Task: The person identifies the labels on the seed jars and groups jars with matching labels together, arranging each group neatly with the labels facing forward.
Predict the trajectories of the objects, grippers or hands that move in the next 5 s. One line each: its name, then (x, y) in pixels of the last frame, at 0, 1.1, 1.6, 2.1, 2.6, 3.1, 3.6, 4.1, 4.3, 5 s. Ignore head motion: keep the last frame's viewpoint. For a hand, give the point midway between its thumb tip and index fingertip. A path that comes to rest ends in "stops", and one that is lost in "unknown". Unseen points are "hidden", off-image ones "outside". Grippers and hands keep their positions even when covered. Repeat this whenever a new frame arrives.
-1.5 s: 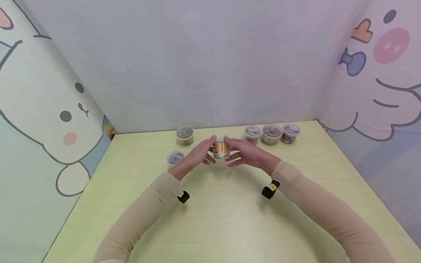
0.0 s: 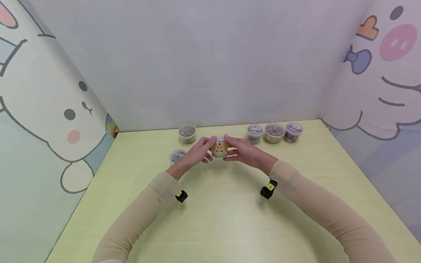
small seed jar with orange label: (220, 148) (210, 133) (207, 130) stops
left hand: (214, 141) (208, 129) (204, 128) (201, 128) (200, 127) (201, 129) (200, 128) (225, 123) (237, 125) (252, 130)
right hand: (222, 140) (216, 126) (211, 126) (210, 128) (210, 128) (210, 128) (212, 127) (236, 131) (252, 136) (259, 137)

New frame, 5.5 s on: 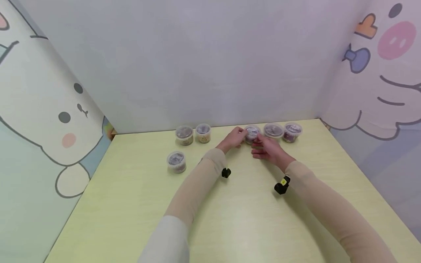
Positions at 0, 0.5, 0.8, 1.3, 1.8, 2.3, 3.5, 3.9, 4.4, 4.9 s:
seed jar with purple label: (252, 134) (250, 135) (247, 134) (237, 138) (228, 145) (224, 148) (221, 149) (221, 149) (219, 147) (215, 148)
left hand: (248, 132) (248, 136) (245, 134) (229, 137) (220, 144) (216, 145) (214, 146) (214, 146) (213, 140) (208, 141)
right hand: (257, 137) (259, 131) (256, 128) (241, 126) (230, 136) (226, 139) (223, 140) (222, 140) (222, 138) (219, 141)

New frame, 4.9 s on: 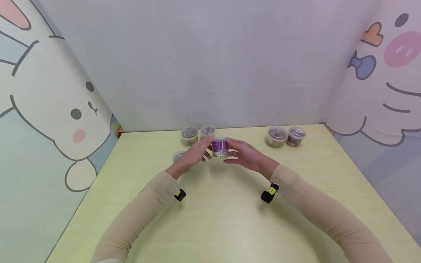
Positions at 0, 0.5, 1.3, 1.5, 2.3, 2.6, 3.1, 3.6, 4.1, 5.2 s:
seed jar with purple label: (220, 148) (219, 148) (217, 148) (217, 149) (214, 150) (213, 150) (211, 152) (205, 160) (202, 162) (200, 160)
left hand: (214, 141) (215, 141) (214, 143) (214, 143) (213, 143) (212, 145) (209, 153) (202, 161) (197, 162) (197, 162)
right hand: (224, 142) (225, 141) (222, 142) (222, 141) (220, 142) (220, 144) (213, 151) (208, 159) (202, 159) (198, 159)

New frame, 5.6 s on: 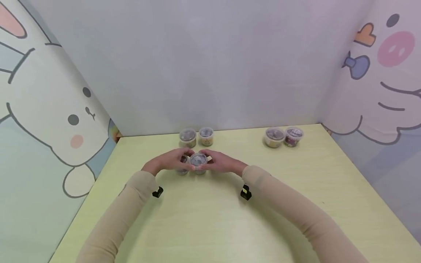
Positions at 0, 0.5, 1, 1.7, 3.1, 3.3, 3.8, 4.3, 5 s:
wide seed jar with yellow label: (274, 137) (274, 137) (274, 137) (274, 137) (271, 141) (271, 141) (267, 143) (259, 141) (236, 141)
left hand: (194, 163) (200, 147) (245, 139) (268, 129) (267, 134) (267, 134) (263, 138) (255, 134) (231, 131)
right hand: (197, 161) (214, 146) (268, 132) (283, 140) (281, 143) (281, 142) (276, 145) (271, 143) (244, 130)

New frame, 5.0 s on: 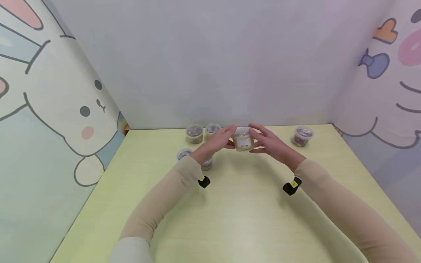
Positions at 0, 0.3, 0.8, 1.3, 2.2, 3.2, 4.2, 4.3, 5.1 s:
wide seed jar with yellow label: (243, 139) (238, 137) (232, 137) (232, 137) (234, 136) (236, 138) (231, 137) (231, 138) (231, 128)
left hand: (239, 128) (236, 128) (233, 129) (233, 129) (228, 126) (230, 130) (226, 129) (225, 129) (227, 119)
right hand: (252, 127) (246, 127) (241, 129) (241, 129) (240, 129) (241, 130) (240, 130) (240, 131) (239, 119)

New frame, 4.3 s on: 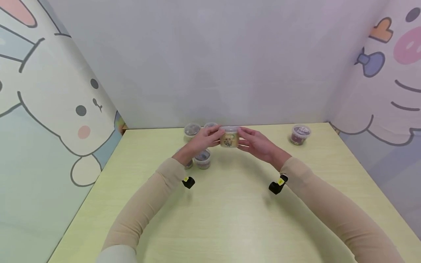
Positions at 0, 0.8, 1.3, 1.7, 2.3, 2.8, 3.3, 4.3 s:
wide seed jar with yellow label: (229, 137) (229, 126) (231, 122) (230, 127) (228, 134) stops
left hand: (224, 128) (226, 118) (227, 117) (228, 126) (225, 136) stops
right hand: (238, 129) (237, 117) (236, 113) (236, 120) (235, 127) stops

